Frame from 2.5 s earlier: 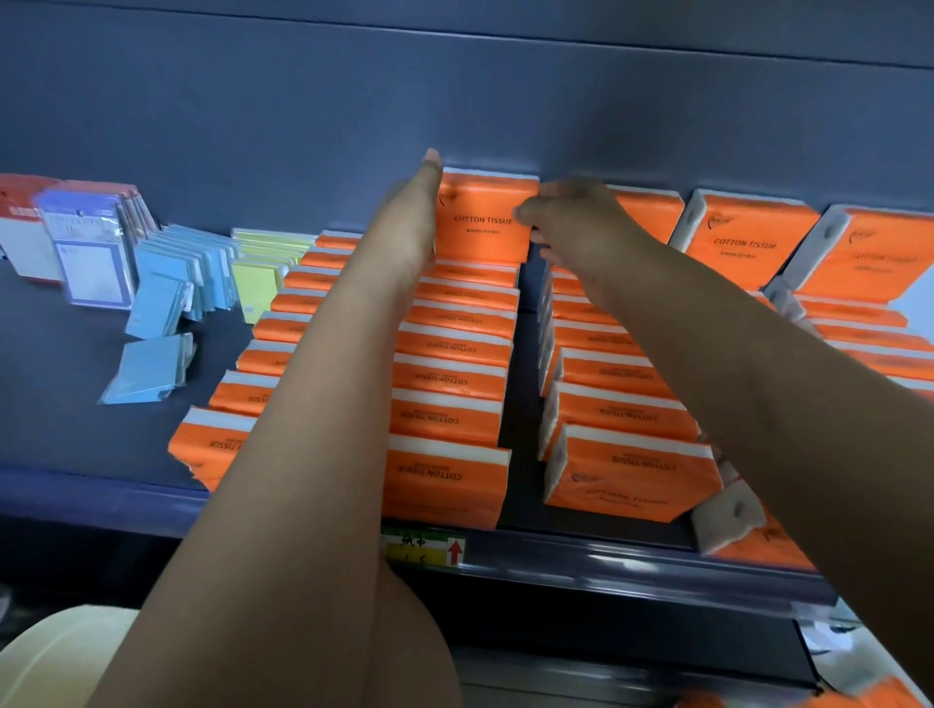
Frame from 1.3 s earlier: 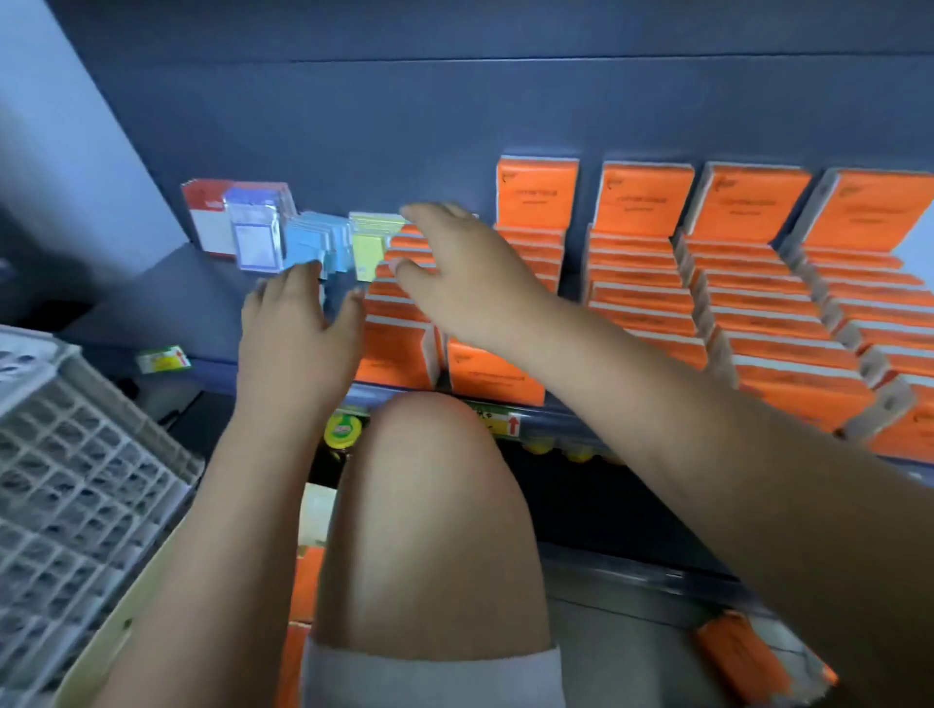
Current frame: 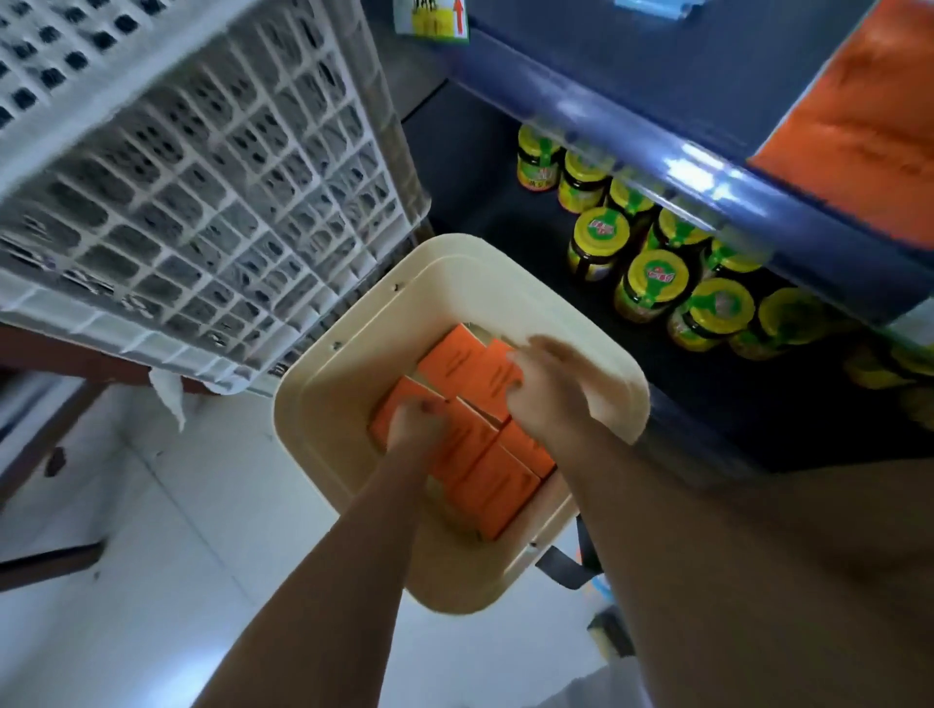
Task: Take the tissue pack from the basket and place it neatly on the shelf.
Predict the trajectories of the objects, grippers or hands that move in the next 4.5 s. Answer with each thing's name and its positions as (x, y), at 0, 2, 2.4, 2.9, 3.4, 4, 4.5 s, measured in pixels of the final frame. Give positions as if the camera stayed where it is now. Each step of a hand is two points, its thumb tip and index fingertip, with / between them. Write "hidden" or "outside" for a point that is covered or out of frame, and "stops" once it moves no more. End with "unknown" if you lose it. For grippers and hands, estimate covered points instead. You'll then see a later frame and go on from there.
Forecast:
orange tissue pack: (490, 380) (452, 333) (452, 268) outside hidden outside outside
orange tissue pack: (455, 435) (437, 423) (488, 420) outside hidden hidden hidden
left hand: (440, 423)/(435, 415) (436, 422)/(435, 397) (460, 408)/(466, 387) (730, 280)/(747, 146) unknown
right hand: (513, 381)/(506, 351) (464, 348)/(476, 341) (482, 278)/(487, 265) unknown

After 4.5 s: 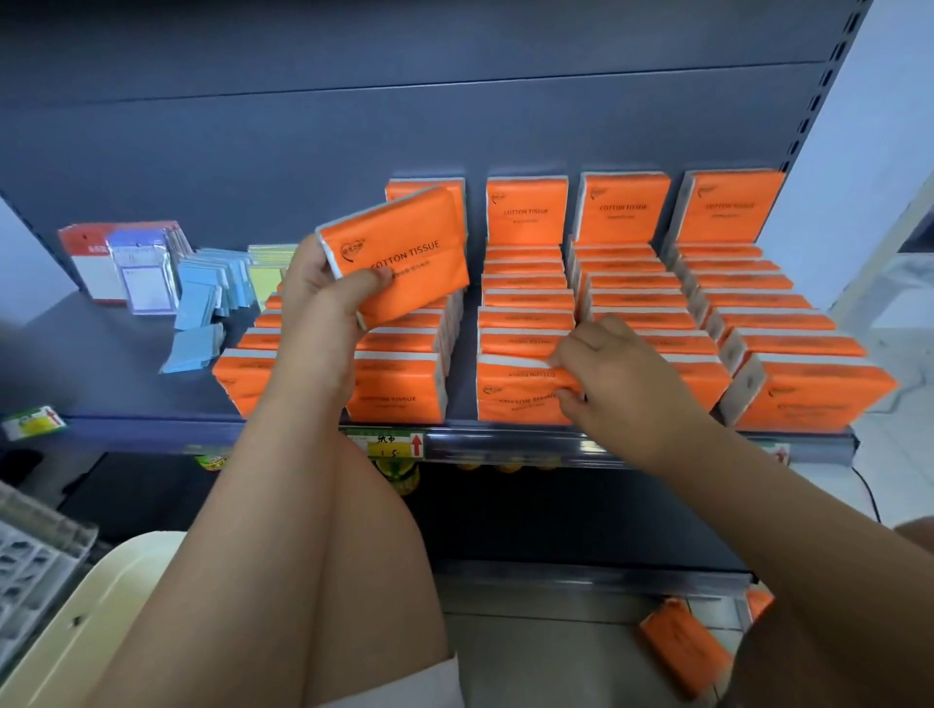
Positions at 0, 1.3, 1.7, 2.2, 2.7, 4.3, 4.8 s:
orange tissue pack: (395, 255) (343, 211) (343, 219) stops
orange tissue pack: hidden hidden hidden hidden hidden (278, 695) (135, 636)
left hand: (386, 280)/(373, 240) (289, 177)/(301, 189) (285, 174)/(307, 193) (286, 178)/(291, 195) (105, 316)/(32, 290) outside outside
right hand: (569, 395)/(563, 371) (346, 196)/(370, 196) (328, 214)/(339, 200) (339, 203)/(340, 210) (146, 320)/(162, 286) (274, 706)/(294, 679) (141, 605)/(149, 596)

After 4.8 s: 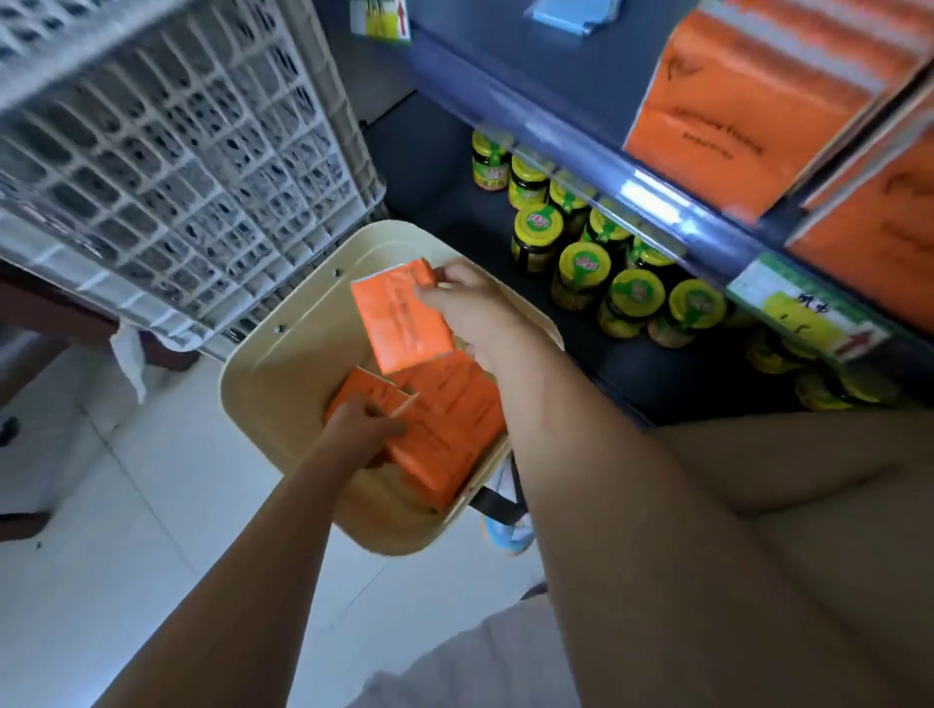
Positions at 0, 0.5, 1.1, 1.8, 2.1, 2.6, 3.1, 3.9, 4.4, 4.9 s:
orange tissue pack: (401, 315) (351, 228) hidden hidden hidden hidden hidden hidden hidden hidden
orange tissue pack: (372, 406) (377, 325) hidden hidden hidden hidden hidden hidden hidden outside
left hand: (409, 425)/(388, 423) (357, 317)/(357, 297) outside unknown
right hand: (414, 293)/(420, 288) (376, 244)/(380, 208) unknown

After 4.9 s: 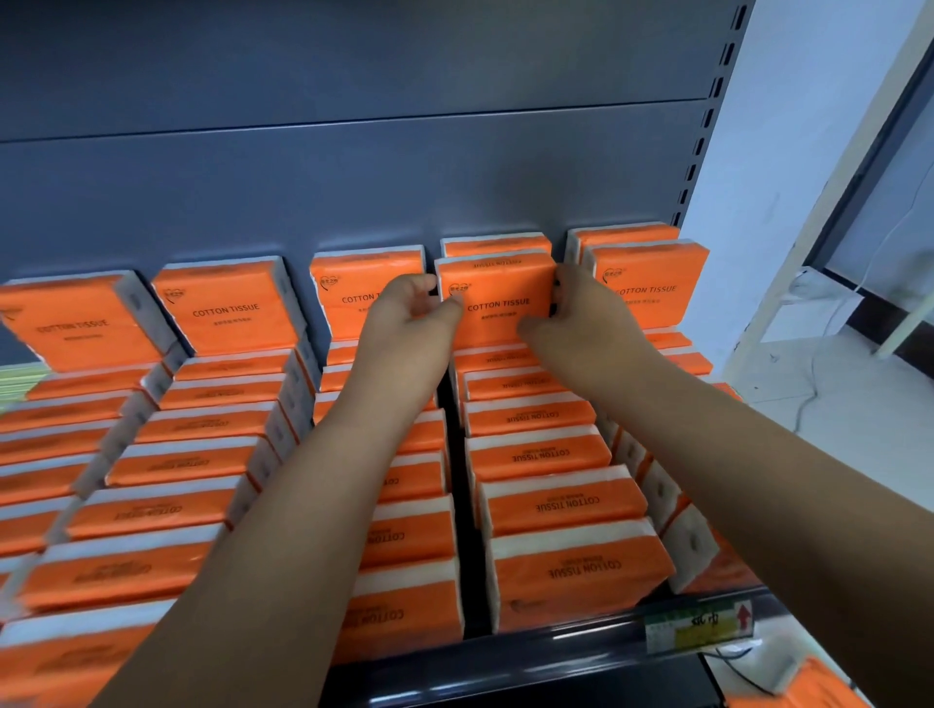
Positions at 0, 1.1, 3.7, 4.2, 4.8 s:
left hand: (460, 288)/(447, 274) (412, 349)/(381, 306) outside outside outside
right hand: (531, 315)/(538, 304) (426, 330)/(453, 287) outside outside outside

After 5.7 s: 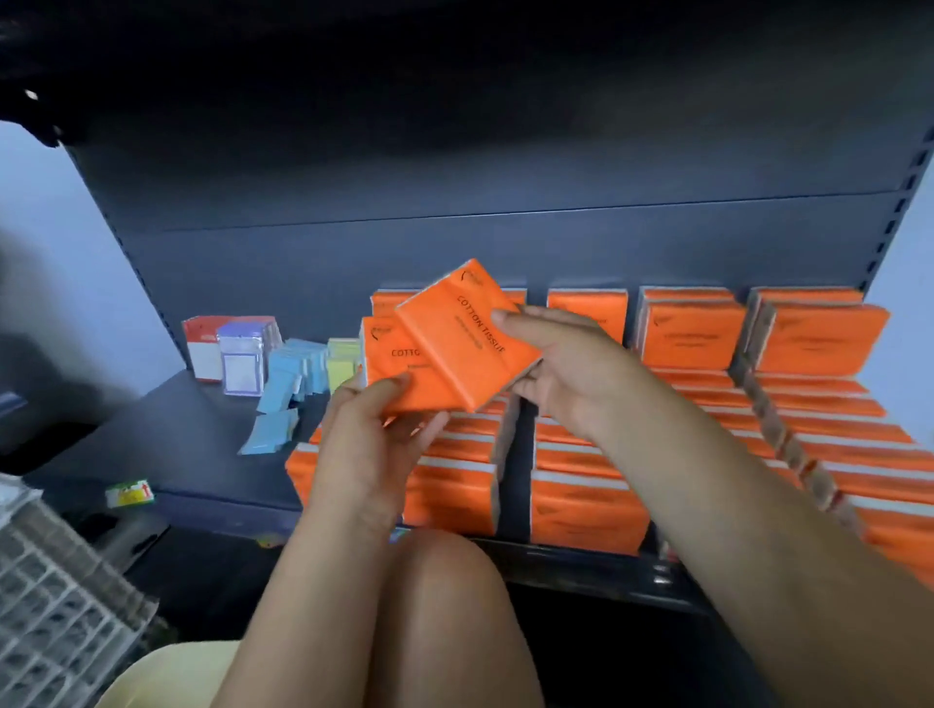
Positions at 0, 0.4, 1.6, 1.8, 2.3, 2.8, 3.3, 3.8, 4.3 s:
orange tissue pack: (470, 333) (590, 264) (571, 321) stops
orange tissue pack: (409, 365) (462, 301) (460, 313) (463, 313) (468, 314) (465, 314) (469, 309) (479, 323) (483, 328)
left hand: (408, 383)/(401, 372) (455, 314)/(450, 299) (451, 326)/(449, 309) (453, 327)/(452, 308) (455, 327)/(453, 309) (456, 331)/(457, 315) (449, 320)/(441, 291) (456, 296)/(456, 309) (454, 295)/(454, 320)
right hand: (489, 323)/(486, 314) (605, 260)/(600, 243) (587, 315)/(581, 295) (591, 312)/(572, 290) (594, 311)/(576, 291) (572, 295)/(564, 280) (515, 322)/(515, 328) (502, 344)/(506, 346) (501, 351)/(502, 351)

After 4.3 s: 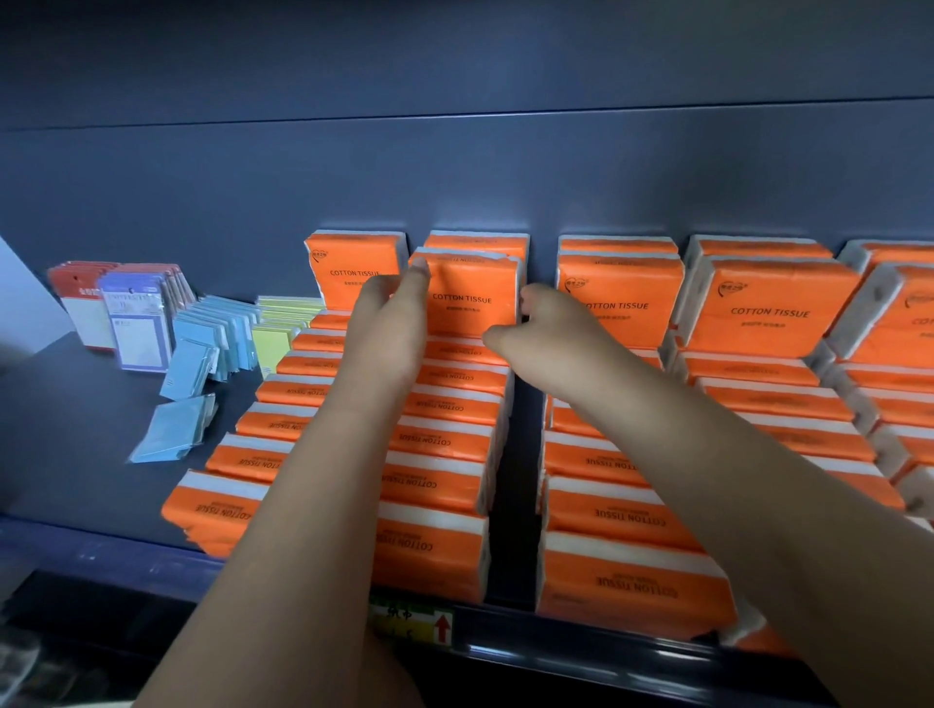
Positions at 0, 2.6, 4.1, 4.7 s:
orange tissue pack: (466, 295) hidden (409, 310) (409, 310)
orange tissue pack: hidden outside outside (303, 212)
orange tissue pack: hidden outside (11, 551) (142, 268)
left hand: (420, 244)/(422, 280) outside outside/(8, 521) (105, 301)/(113, 278)
right hand: (491, 330)/(492, 328) outside (103, 476)/(73, 441) (355, 221)/(335, 200)

